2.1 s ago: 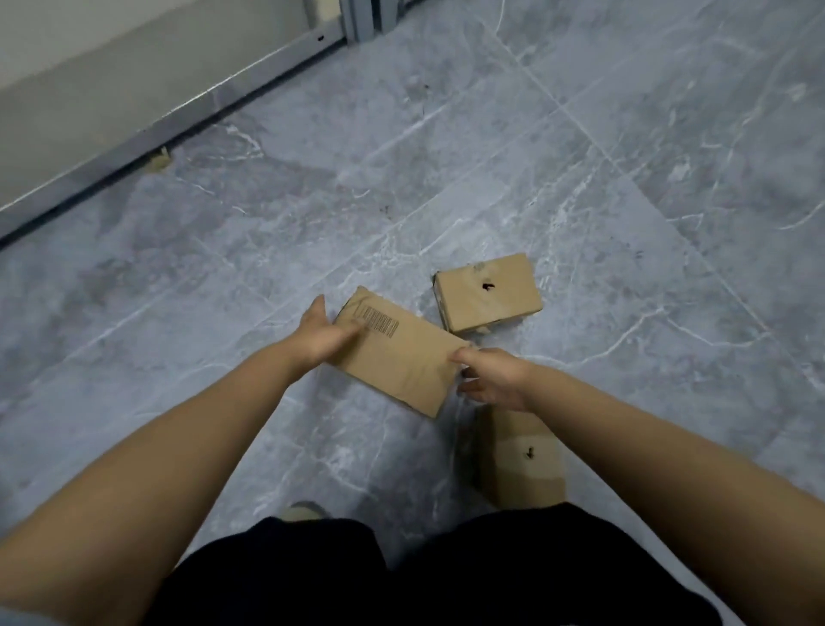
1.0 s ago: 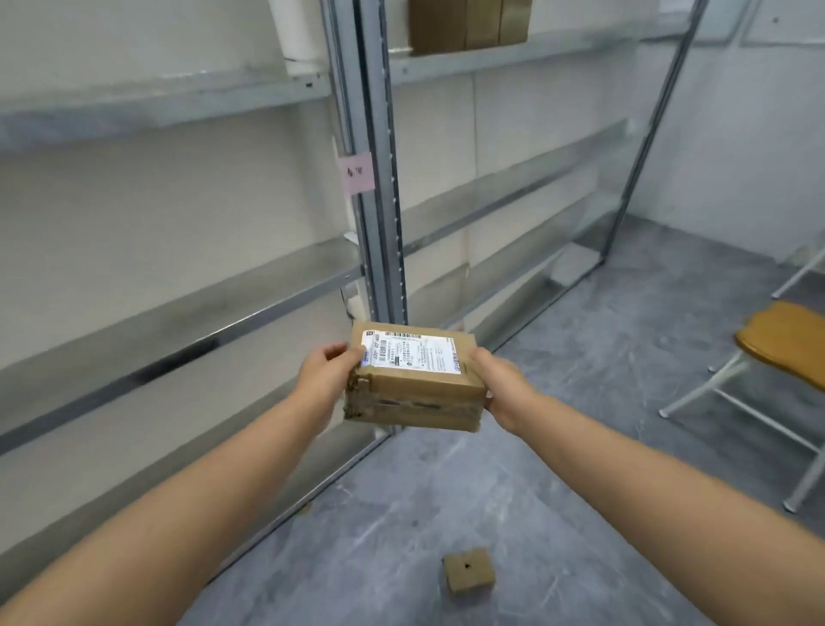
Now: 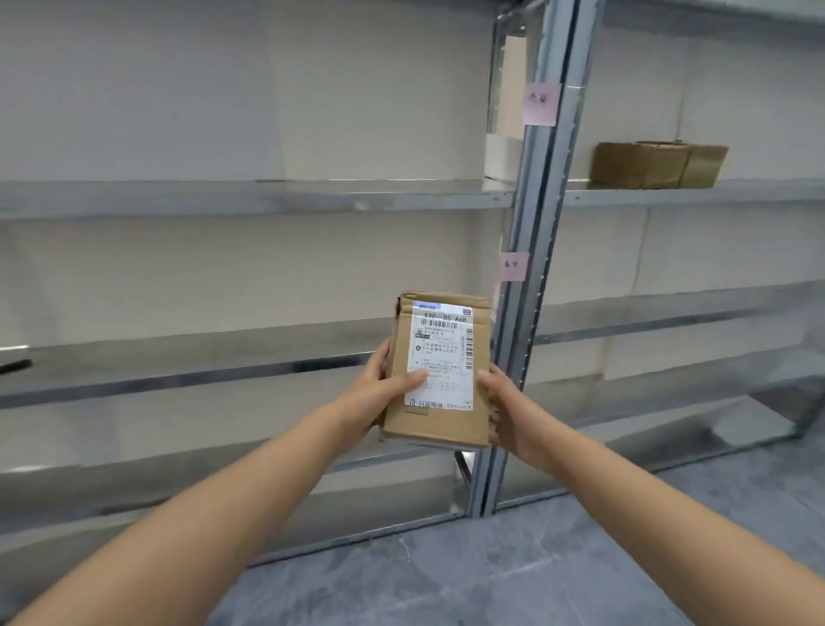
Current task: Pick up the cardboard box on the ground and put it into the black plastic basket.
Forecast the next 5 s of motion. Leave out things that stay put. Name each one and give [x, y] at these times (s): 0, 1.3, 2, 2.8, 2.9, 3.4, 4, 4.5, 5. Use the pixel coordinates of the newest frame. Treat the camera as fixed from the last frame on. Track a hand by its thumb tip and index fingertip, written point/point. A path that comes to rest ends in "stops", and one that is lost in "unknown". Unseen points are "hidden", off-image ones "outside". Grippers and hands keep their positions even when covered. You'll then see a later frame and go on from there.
flat cardboard box with large white label: [440, 369] outside outside outside outside outside outside hidden hidden
left hand: [430, 375]/[411, 338] outside outside outside outside outside [89, 498]/[100, 500] outside outside
right hand: [464, 369]/[461, 362] outside outside outside outside [59, 529]/[75, 534] [144, 575]/[177, 563] outside outside

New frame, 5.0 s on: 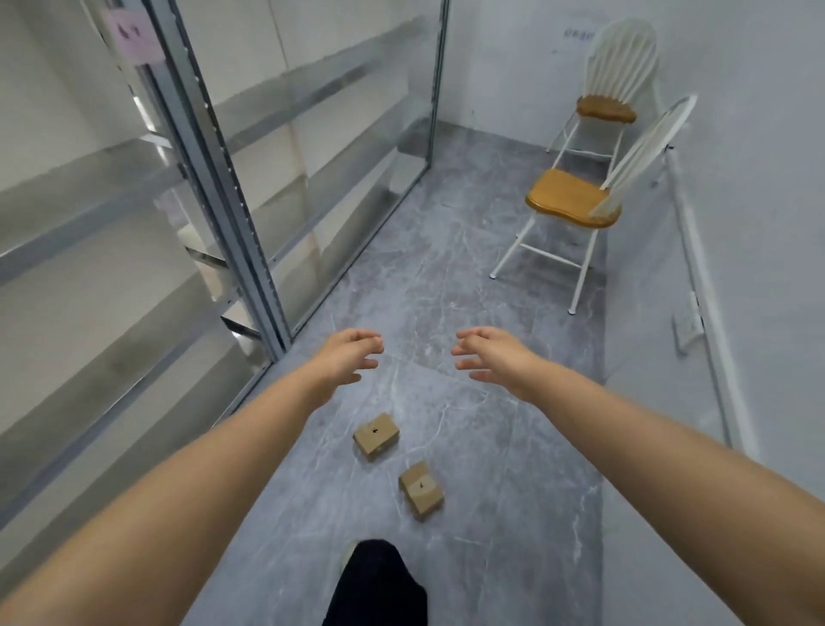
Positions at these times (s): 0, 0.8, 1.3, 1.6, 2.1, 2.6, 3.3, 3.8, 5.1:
small cardboard box marked 7917: [376, 435] [376, 435] [375, 431] [375, 398] [340, 234] [252, 42] [222, 45] outside outside
left hand: [382, 338]/[382, 336] [366, 407]/[364, 408] [359, 424]/[363, 431] [341, 395]/[358, 398] [309, 216]/[314, 221] [226, 25]/[176, 51] [197, 9]/[164, 1] outside outside
right hand: [462, 338]/[455, 337] [415, 395]/[413, 395] [384, 418]/[380, 418] [383, 368]/[384, 378] [352, 219]/[346, 216] [306, 49]/outside [263, 37]/[219, 38] [54, 402]/outside outside

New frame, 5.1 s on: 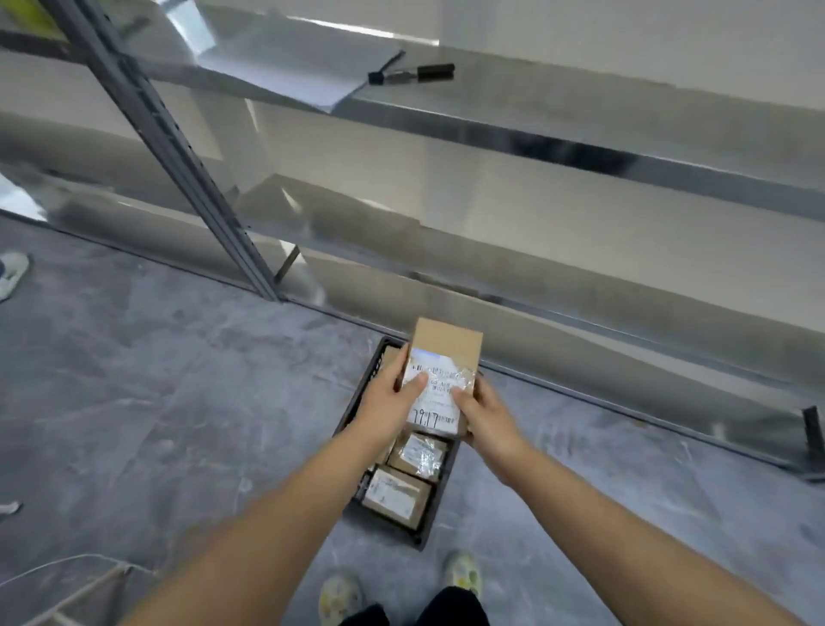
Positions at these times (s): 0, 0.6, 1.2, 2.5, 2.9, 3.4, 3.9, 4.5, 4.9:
small cardboard box marked 7917: [440, 377] [426, 463] [427, 463] hidden hidden hidden hidden hidden hidden
left hand: [423, 377]/[420, 347] [403, 429]/[409, 409] [406, 436]/[413, 417] outside unknown
right hand: [450, 390]/[450, 371] [428, 443]/[431, 429] [429, 445]/[441, 427] outside unknown

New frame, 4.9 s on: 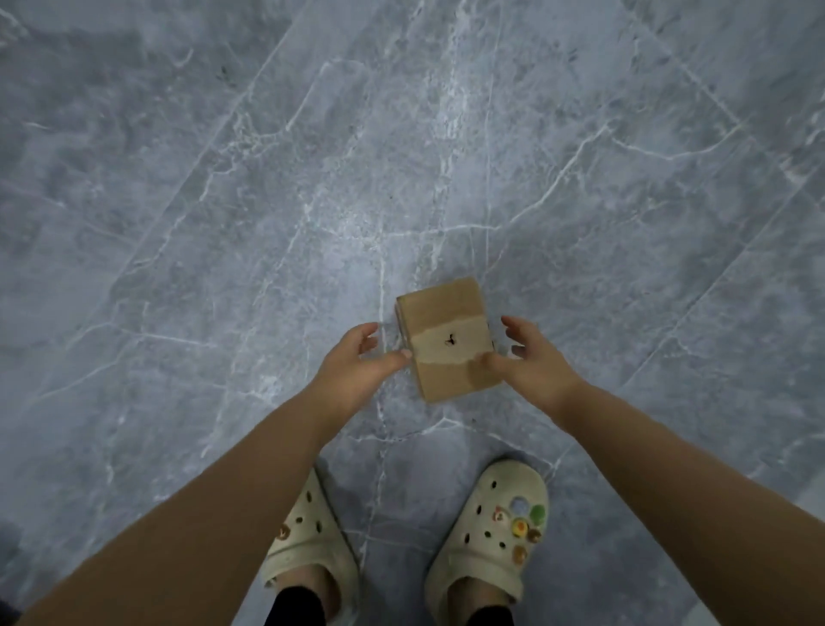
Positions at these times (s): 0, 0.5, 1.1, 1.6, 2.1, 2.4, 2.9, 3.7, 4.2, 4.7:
small taped cardboard box with yellow-marked label: [449, 339] [457, 271] hidden hidden hidden hidden hidden hidden hidden hidden
left hand: [412, 350]/[380, 323] [453, 287]/[426, 249] unknown
right hand: [477, 351]/[498, 314] [476, 304]/[486, 257] unknown

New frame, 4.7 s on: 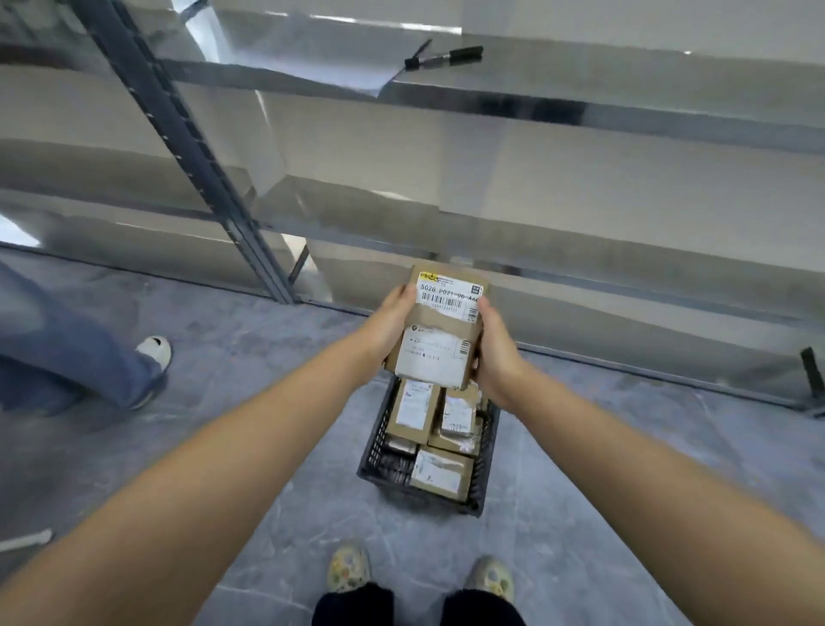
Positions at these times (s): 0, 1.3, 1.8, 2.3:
small taped cardboard box with yellow-marked label: [440, 325] [447, 466] stops
left hand: [414, 284]/[426, 289] [440, 424]/[437, 429] [469, 403]/[461, 398] [428, 410]/[407, 379]
right hand: [474, 298]/[454, 315] [466, 420]/[488, 412] [471, 410]/[481, 400] [427, 411]/[425, 400]

